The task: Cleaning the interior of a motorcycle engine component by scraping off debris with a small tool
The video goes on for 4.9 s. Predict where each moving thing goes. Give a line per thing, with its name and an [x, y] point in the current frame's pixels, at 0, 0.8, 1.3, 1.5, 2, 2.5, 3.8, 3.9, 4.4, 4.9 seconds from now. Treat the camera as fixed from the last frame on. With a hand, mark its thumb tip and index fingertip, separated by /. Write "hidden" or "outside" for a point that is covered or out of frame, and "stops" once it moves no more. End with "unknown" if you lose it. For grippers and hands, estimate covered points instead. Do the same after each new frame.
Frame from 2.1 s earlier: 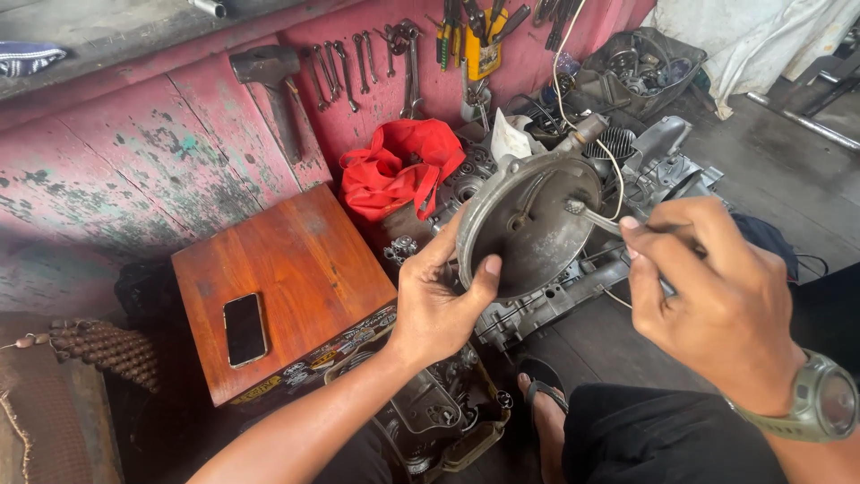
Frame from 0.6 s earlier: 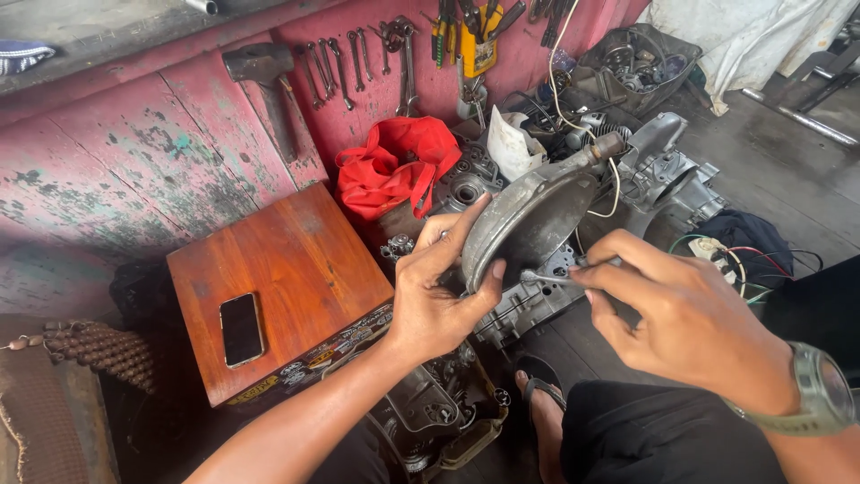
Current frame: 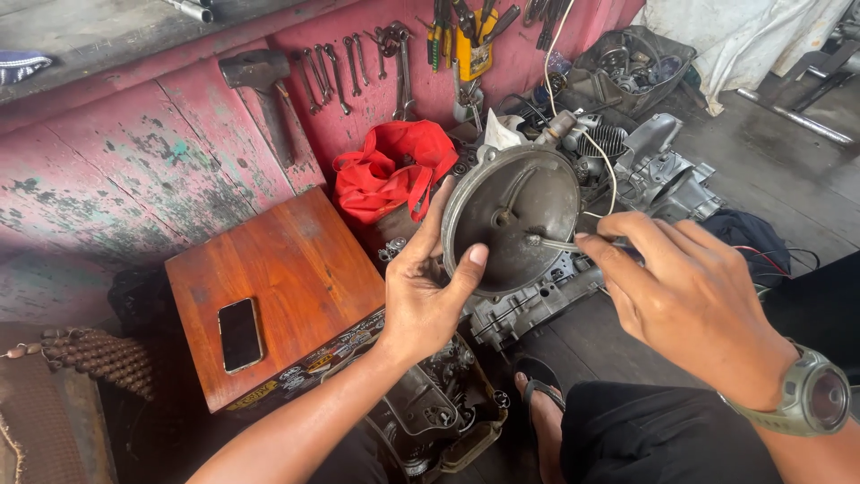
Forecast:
round gray metal engine cover: [513, 221] [519, 230] [519, 229] [523, 234] [529, 238] [526, 242] [540, 276] [541, 278] stops
blue-handled toothbrush: [626, 253] [642, 238] [635, 239] [645, 234] [666, 227] [616, 231] [652, 214] [655, 213] [658, 215] [647, 219]
left hand: [480, 249]/[443, 181] [481, 251]/[454, 186] [479, 252]/[454, 189] [486, 256]/[460, 192] [493, 259]/[464, 198] [504, 266]/[471, 197] [505, 273]/[469, 201] [508, 275]/[489, 207] [505, 275]/[498, 217] [509, 273]/[500, 219]
right hand: [612, 254]/[588, 244] [619, 242]/[602, 236] [607, 235]/[595, 236] [621, 228]/[604, 228] [637, 211]/[616, 217] [597, 230]/[578, 228] [652, 229]/[604, 227] [650, 226]/[606, 226] [606, 236]/[617, 237] [593, 246]/[604, 240]

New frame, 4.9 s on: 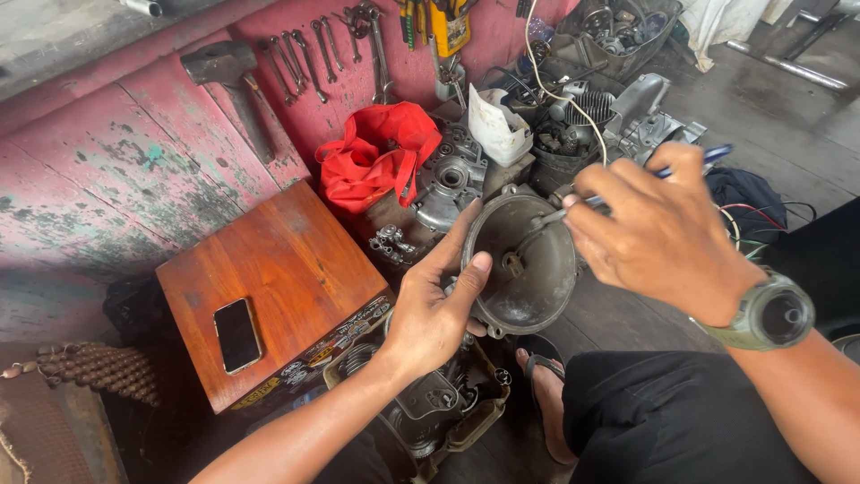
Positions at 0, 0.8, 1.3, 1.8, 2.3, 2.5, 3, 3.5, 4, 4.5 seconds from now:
blue-handled toothbrush: [629, 187] [619, 193] [608, 191] [606, 191] [630, 184] [628, 183] [607, 192] [641, 181] [625, 179] [621, 186]
left hand: [487, 255]/[477, 200] [489, 259]/[477, 200] [486, 257]/[474, 199] [479, 253]/[465, 196] [476, 252]/[460, 197] [476, 253]/[457, 199] stops
right hand: [577, 219]/[586, 212] [573, 223]/[584, 226] [563, 218]/[573, 225] [558, 209]/[570, 219] [577, 202]/[591, 218] [581, 208]/[596, 218] [561, 210]/[568, 223] [583, 191]/[601, 214] [584, 204]/[586, 208] [570, 207]/[574, 214]

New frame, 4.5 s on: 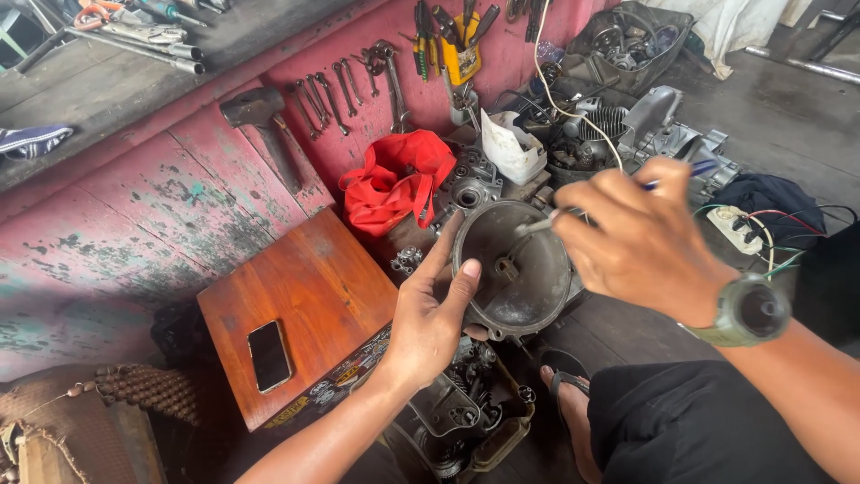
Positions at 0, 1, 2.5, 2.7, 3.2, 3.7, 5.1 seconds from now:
right hand: [568, 220]/[572, 226] [567, 221]/[575, 244] [576, 209]/[584, 238] [575, 210]/[587, 232] [578, 211]/[584, 232] [577, 205]/[583, 227] [592, 230]/[570, 244]

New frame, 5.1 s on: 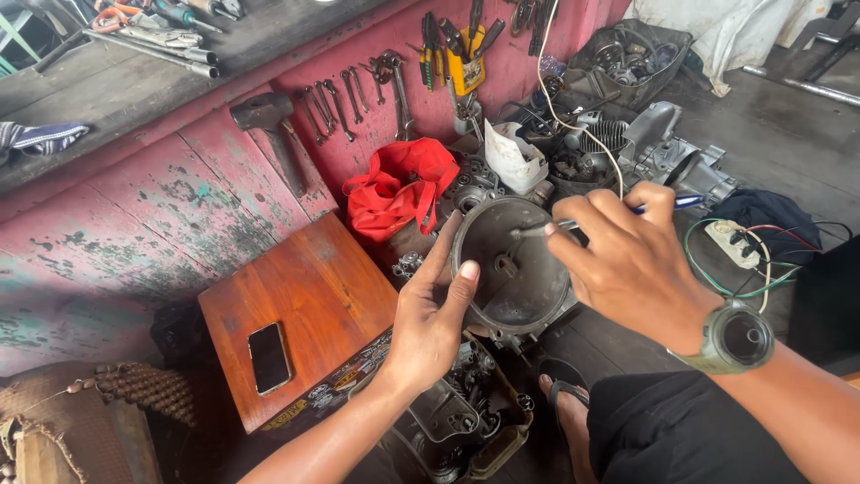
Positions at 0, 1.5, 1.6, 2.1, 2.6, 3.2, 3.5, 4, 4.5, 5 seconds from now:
round gray metal engine cover: [512, 265] [525, 274] [527, 273] [530, 279] [533, 283] [536, 289] [537, 288] [534, 290] [527, 290] [529, 301]
blue-handled toothbrush: [606, 216] [622, 220] [639, 206] [628, 217] [618, 222] [611, 227] [612, 226] [624, 211] [610, 216] [580, 216]
left hand: [472, 268]/[455, 213] [471, 262]/[468, 220] [473, 263]/[469, 218] [476, 264]/[474, 220] [477, 266]/[478, 221] [481, 265]/[491, 225] [484, 264]/[493, 222] [480, 264]/[491, 222] [474, 263]/[486, 225] [475, 271]/[490, 235]
right hand: [594, 236]/[573, 249] [580, 231]/[582, 243] [584, 205]/[591, 228] [581, 229]/[579, 241] [571, 236]/[570, 245] [564, 246]/[564, 256] [563, 249]/[565, 260] [566, 215]/[583, 243] [569, 236]/[566, 250] [546, 247]/[540, 250]

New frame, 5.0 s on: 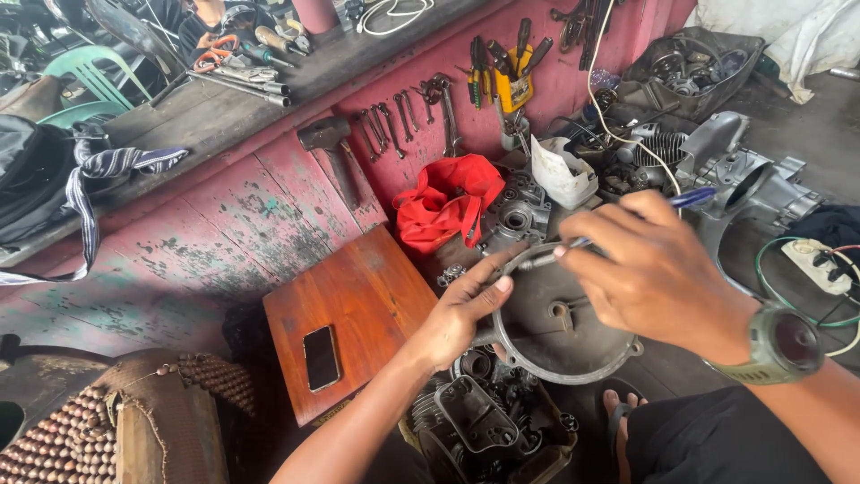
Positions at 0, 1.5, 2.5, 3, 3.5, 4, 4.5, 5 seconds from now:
round gray metal engine cover: [563, 312] [497, 248] [502, 264] [501, 276] [506, 280] [524, 268] [493, 248] [492, 252]
blue-handled toothbrush: [615, 230] [660, 239] [600, 252] [601, 267] [607, 267] [658, 255] [618, 245] [591, 288]
left hand: [511, 280]/[528, 247] [428, 246]/[448, 210] [417, 250]/[448, 260] [401, 257]/[448, 222] [405, 270]/[456, 238] [417, 299]/[508, 272] [408, 305]/[514, 280] [419, 315]/[512, 225]
right hand: [581, 259]/[574, 261] [629, 236]/[662, 213] [563, 313]/[556, 216] [570, 339]/[565, 233] [576, 322]/[574, 236] [598, 269]/[622, 221] [597, 257]/[608, 223] [565, 292]/[560, 294]

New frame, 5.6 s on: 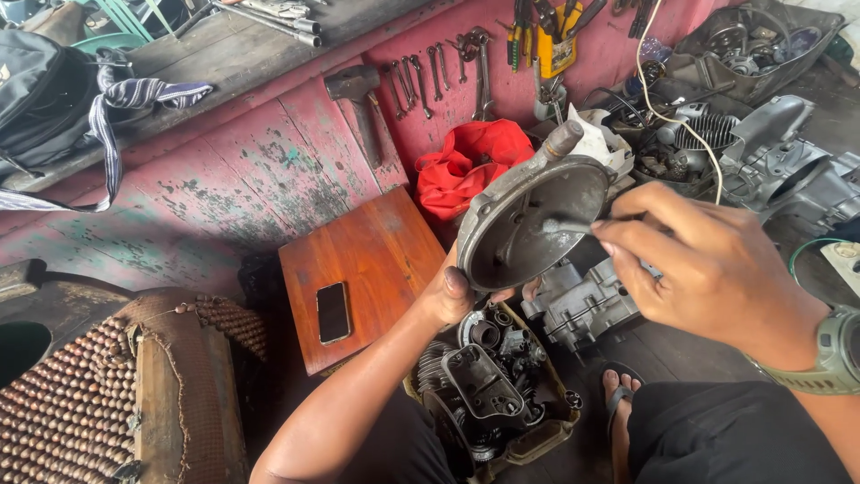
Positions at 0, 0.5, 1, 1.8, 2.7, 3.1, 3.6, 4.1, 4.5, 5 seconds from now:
round gray metal engine cover: [533, 222] [531, 220] [545, 217] [538, 216] [536, 213] [536, 213] [537, 216] [541, 216] [556, 225] [555, 225]
blue-handled toothbrush: [638, 234] [621, 258] [608, 260] [614, 252] [609, 257] [626, 243] [632, 243] [645, 240] [670, 233] [675, 234]
left hand: [452, 283]/[562, 146] [441, 277]/[543, 216] [456, 264]/[555, 262] [438, 248]/[553, 254] [441, 242]/[557, 241] [444, 241]/[559, 237] [444, 245]/[562, 249] [449, 244]/[565, 256] [465, 249]/[573, 261] [465, 248]/[568, 269]
right hand: [610, 237]/[609, 237] [612, 263]/[581, 253] [593, 270]/[566, 262] [599, 261]/[573, 255] [592, 268]/[568, 260] [601, 250]/[584, 242] [620, 245]/[590, 247] [610, 243]/[604, 249] [638, 241]/[619, 248] [639, 242]/[626, 247]

